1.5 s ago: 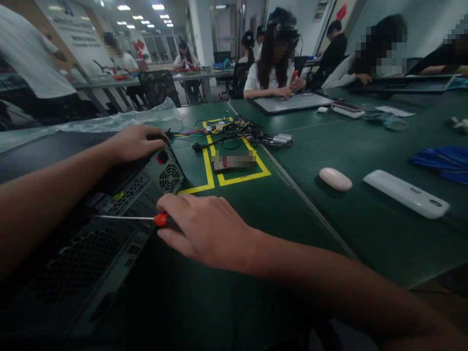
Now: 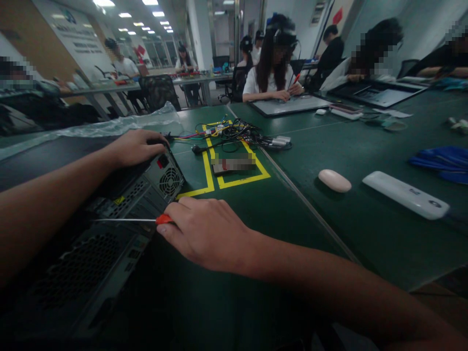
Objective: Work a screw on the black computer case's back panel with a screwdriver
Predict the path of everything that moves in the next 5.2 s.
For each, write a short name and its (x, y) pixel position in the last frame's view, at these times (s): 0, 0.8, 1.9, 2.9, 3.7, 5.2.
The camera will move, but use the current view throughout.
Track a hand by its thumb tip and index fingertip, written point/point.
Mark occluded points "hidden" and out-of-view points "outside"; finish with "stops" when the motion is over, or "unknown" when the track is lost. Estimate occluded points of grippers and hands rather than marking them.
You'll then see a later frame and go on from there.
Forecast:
right hand: (155, 226)/(169, 227) (163, 228)/(164, 218) (165, 226)/(163, 216) (158, 230)/(162, 218) (166, 226)/(163, 218) (163, 226)/(165, 219)

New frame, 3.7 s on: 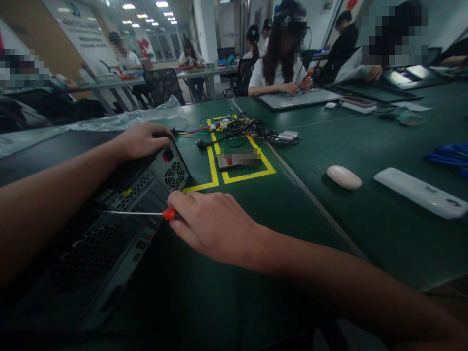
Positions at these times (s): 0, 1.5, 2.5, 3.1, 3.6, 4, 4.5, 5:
right hand: (172, 217)/(170, 210) (170, 218)/(172, 210) (171, 220)/(170, 208) (169, 219)/(172, 209) (165, 216)/(175, 212) (171, 220)/(169, 208) (170, 218)/(173, 210) (161, 220)/(175, 215)

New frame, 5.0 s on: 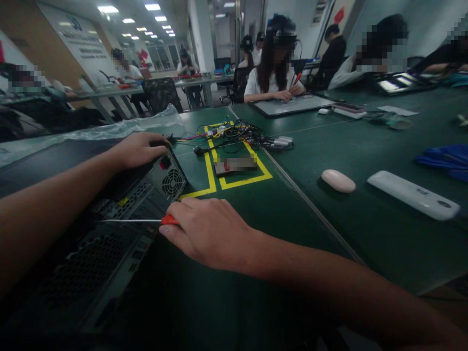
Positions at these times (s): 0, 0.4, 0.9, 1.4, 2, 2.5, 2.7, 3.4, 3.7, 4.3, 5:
right hand: (157, 229)/(171, 224) (170, 224)/(166, 215) (166, 229)/(166, 219) (166, 228)/(169, 222) (167, 226)/(169, 221) (168, 228)/(170, 224) (165, 229)/(170, 225) (165, 226)/(168, 222) (156, 229)/(170, 229) (167, 225)/(164, 221) (163, 229)/(166, 223)

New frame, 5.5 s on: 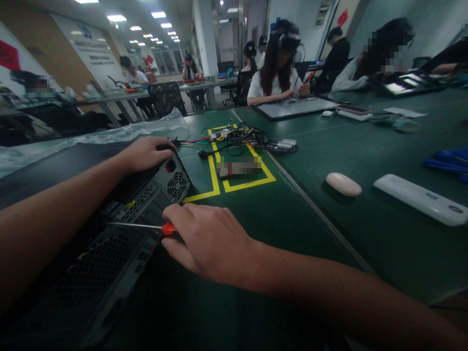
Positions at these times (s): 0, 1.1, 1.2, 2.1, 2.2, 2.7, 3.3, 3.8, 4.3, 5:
right hand: (161, 237)/(166, 223) (166, 234)/(173, 228) (163, 232)/(175, 229) (175, 224)/(169, 223) (174, 224)/(170, 222) (171, 230)/(171, 226) (174, 226)/(166, 222) (172, 225)/(169, 223) (171, 229)/(170, 225) (167, 235)/(163, 219)

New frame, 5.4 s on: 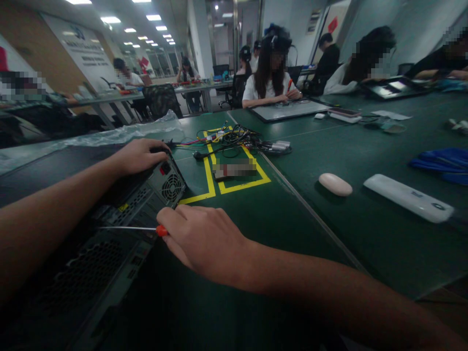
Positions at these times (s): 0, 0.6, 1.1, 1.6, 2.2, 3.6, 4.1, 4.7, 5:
right hand: (168, 229)/(160, 226) (165, 228)/(163, 227) (161, 235)/(166, 229) (151, 234)/(168, 234) (165, 230)/(163, 227) (153, 242)/(159, 224) (167, 229)/(161, 225) (165, 227)/(164, 227) (165, 232)/(165, 228)

